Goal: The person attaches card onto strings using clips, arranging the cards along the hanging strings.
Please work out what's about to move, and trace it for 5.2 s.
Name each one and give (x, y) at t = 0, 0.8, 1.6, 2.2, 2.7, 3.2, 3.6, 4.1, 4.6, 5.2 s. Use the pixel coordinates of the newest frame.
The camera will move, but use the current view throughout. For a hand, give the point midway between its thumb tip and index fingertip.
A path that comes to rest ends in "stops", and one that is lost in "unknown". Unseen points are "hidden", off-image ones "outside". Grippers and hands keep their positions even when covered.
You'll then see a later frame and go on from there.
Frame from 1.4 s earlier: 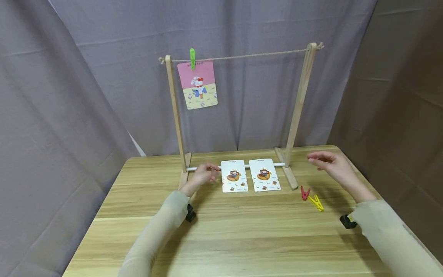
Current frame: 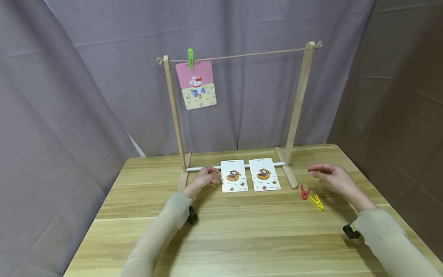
right hand: (316, 169) (318, 171) (314, 177) (318, 180) (316, 183) (313, 185) (311, 187) (309, 189) stops

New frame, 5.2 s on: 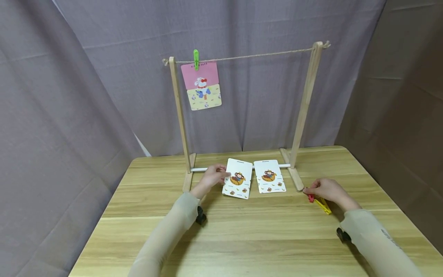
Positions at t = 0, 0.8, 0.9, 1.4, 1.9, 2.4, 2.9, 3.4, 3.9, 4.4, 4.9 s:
white monkey card: (237, 178) (239, 179) (239, 179) (238, 179) (238, 177) (239, 171) (241, 162) (246, 149) (250, 137) (254, 124) (253, 108)
red clip: (311, 197) (312, 197) (313, 195) (314, 190) (313, 183) (314, 181) (314, 181) (316, 182) stops
left hand: (237, 172) (238, 172) (238, 172) (238, 171) (238, 169) (239, 164) (242, 156) (246, 143) (249, 131) (251, 119) (249, 104)
right hand: (314, 192) (318, 186) (318, 184) (316, 181) (319, 179) (318, 177) (320, 177) (321, 177) stops

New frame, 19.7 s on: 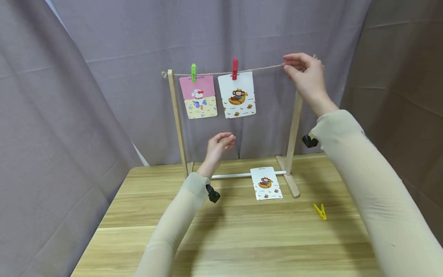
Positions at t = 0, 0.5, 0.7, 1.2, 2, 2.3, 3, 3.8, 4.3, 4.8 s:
left hand: (240, 135) (244, 141) (246, 144) (248, 148) (250, 155) (250, 160) (252, 170) (249, 177) stops
right hand: (290, 64) (305, 71) (314, 72) (326, 91) (330, 118) (327, 128) (330, 146) (328, 163) (329, 169) (327, 173)

